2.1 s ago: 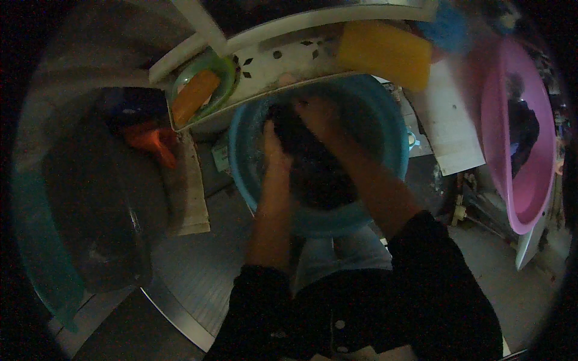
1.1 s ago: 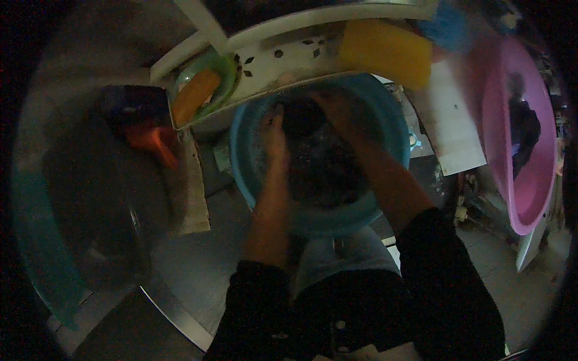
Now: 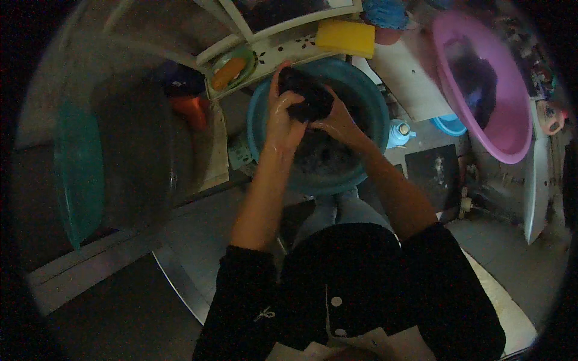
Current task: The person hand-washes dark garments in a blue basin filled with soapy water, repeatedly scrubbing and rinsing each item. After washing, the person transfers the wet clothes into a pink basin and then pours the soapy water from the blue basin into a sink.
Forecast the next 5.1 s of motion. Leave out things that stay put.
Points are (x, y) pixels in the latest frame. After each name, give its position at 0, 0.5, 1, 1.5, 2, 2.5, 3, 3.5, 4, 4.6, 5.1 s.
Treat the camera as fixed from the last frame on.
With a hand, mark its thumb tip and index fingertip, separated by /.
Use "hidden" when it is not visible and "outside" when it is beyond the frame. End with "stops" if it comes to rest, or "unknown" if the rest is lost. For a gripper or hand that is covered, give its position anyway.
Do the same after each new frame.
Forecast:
dark wet garment: (305, 95) (302, 107) (303, 101) (305, 91) (306, 94) (312, 101) (316, 110) (311, 115) (329, 110) (404, 87) (334, 121)
left hand: (300, 99)/(289, 65) (309, 126)/(300, 82) (296, 97)/(292, 75) (292, 100)/(284, 72) (296, 104)/(287, 86) (300, 121)/(287, 92) (307, 121)/(304, 101) (278, 111)/(299, 107) (307, 123)/(304, 120) (305, 116)/(309, 115) (302, 126)/(299, 124)
right hand: (305, 123)/(316, 88) (314, 116)/(305, 94) (306, 116)/(300, 103) (318, 102)/(312, 87) (316, 111)/(318, 88) (324, 117)/(326, 99) (312, 150)/(307, 140) (294, 145)/(292, 148) (284, 159)/(285, 154) (299, 146)/(295, 143) (284, 155)/(286, 149)

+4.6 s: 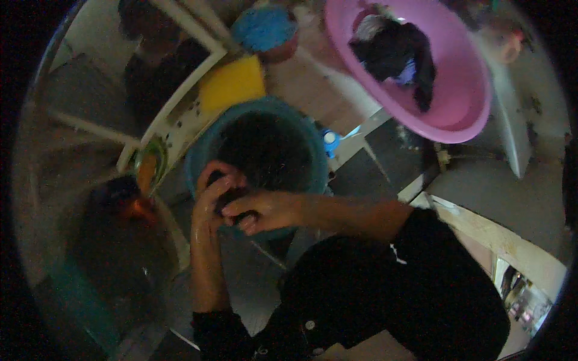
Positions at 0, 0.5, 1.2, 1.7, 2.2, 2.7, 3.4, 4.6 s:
dark wet garment: (230, 200) (235, 193) (405, 36) hidden hidden hidden hidden hidden
dark garment with pale patch: hidden hidden hidden (245, 171) (253, 178) (246, 184) (256, 191) (297, 186)
left hand: (223, 179)/(228, 172) (236, 171)/(233, 170) (241, 179)/(233, 178) (217, 174)/(220, 168) (223, 188)/(225, 183) (249, 185)/(235, 173) (220, 202)/(228, 189) (299, 198)/(297, 182)
right hand: (228, 210)/(225, 207) (232, 205)/(232, 197) (430, 32)/(383, 29) (290, 153)/(292, 133) (277, 164)/(273, 143) (253, 193)/(241, 171) (288, 168)/(278, 145) (285, 173)/(280, 182)

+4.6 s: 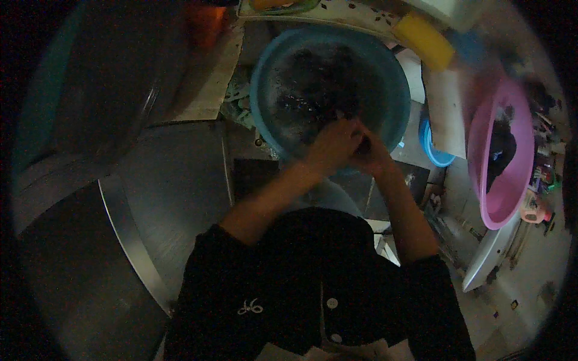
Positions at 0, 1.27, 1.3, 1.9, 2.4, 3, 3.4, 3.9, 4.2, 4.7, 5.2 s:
dark garment with pale patch: (358, 138) (317, 69) (318, 69) (321, 65) (321, 72) (327, 69) (325, 74) (321, 72) (312, 86) (320, 87) (341, 58)
left hand: (350, 148)/(360, 135) (323, 108)/(319, 89) (320, 100)/(315, 81) (314, 66)/(320, 67) (313, 79)/(310, 65) (332, 64)/(340, 69) (312, 80)/(297, 64) (318, 54)/(331, 65) (324, 73)/(323, 75) (306, 97)/(301, 76) (327, 71)/(320, 41)
right hand: (360, 119)/(344, 123) (341, 87)/(342, 74) (339, 90)/(340, 76) (299, 87)/(305, 77) (335, 92)/(338, 79) (309, 74)/(318, 68) (344, 86)/(350, 75) (306, 87)/(321, 76) (313, 65)/(319, 57) (340, 83)/(338, 73) (369, 81)/(364, 60)

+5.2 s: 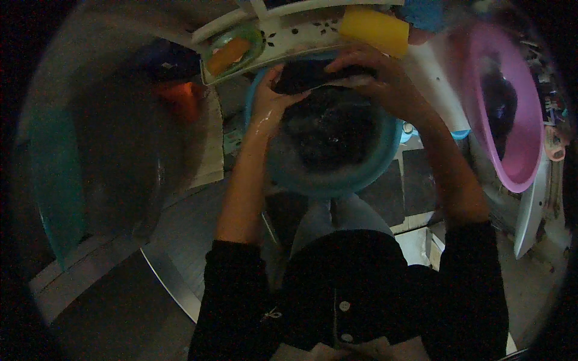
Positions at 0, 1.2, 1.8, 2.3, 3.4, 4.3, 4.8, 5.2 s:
dark garment with pale patch: (314, 76) (308, 81) (313, 90) (306, 119) (305, 111) (294, 117) (539, 122) (518, 106)
left hand: (308, 93)/(291, 66) (308, 104)/(307, 68) (307, 104)/(296, 80) (272, 55)/(318, 56) (281, 65)/(335, 81) (305, 99)/(297, 94) (489, 175)/(494, 131) (298, 111)/(288, 106)
right hand: (347, 90)/(334, 70) (311, 88)/(309, 74) (306, 102)/(299, 94) (307, 143)/(296, 138) (308, 123)/(289, 126) (293, 131)/(296, 121) (533, 123)/(525, 121) (544, 130)/(546, 121)

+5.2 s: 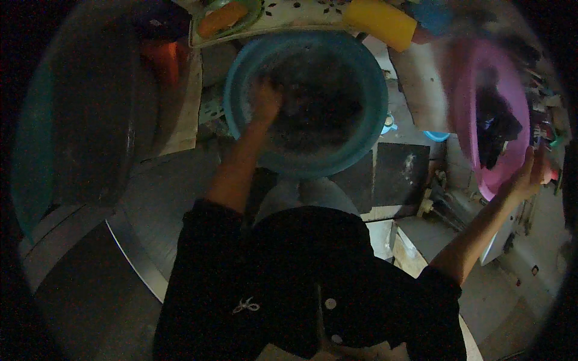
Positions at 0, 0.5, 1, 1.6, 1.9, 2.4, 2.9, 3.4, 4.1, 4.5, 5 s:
black wet garment: hidden (276, 80) (306, 80) (253, 75) (278, 92) (317, 96) (271, 83) (296, 86) (367, 90) (350, 100) (354, 99)
left hand: (281, 87)/(272, 80) (255, 66)/(246, 62) (291, 52)/(285, 53) (227, 34)/(227, 27) (240, 44)/(241, 39) (298, 74)/(311, 82) (269, 48)/(262, 47) (298, 38)/(286, 35) (275, 83)/(271, 86) (318, 86)/(318, 75) (292, 113)/(286, 103)
right hand: (530, 154)/(533, 147) (326, 104)/(333, 89) (325, 76)/(319, 63) (309, 110)/(314, 90) (325, 117)/(322, 95) (346, 77)/(324, 59) (305, 131)/(314, 119) (321, 61)/(299, 80) (359, 100)/(361, 86) (366, 96)/(354, 96) (362, 106)/(358, 98)

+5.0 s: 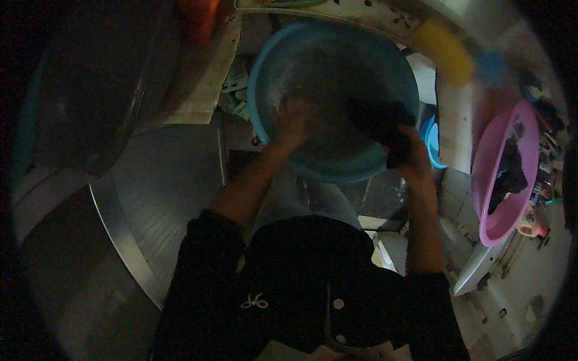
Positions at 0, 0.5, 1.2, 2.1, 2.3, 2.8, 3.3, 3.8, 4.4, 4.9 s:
black wet garment: (384, 125) (339, 95) (325, 92) (317, 83) (327, 89) (328, 93) (327, 84) (316, 94) (325, 90) (326, 95)
left hand: (314, 119)/(310, 107) (309, 83)/(296, 70) (321, 70)/(330, 73) (306, 81)/(298, 67) (320, 63)/(330, 70) (320, 70)/(322, 72) (319, 76)/(317, 68) (326, 71)/(332, 75) (317, 74)/(313, 71) (322, 71)/(340, 76)
right hand: (391, 135)/(388, 124) (370, 110)/(372, 82) (315, 118)/(319, 104) (342, 107)/(349, 89) (322, 113)/(331, 89) (336, 84)/(344, 79) (337, 93)/(334, 83) (313, 88)/(324, 71) (330, 98)/(334, 80) (323, 76)/(332, 67)

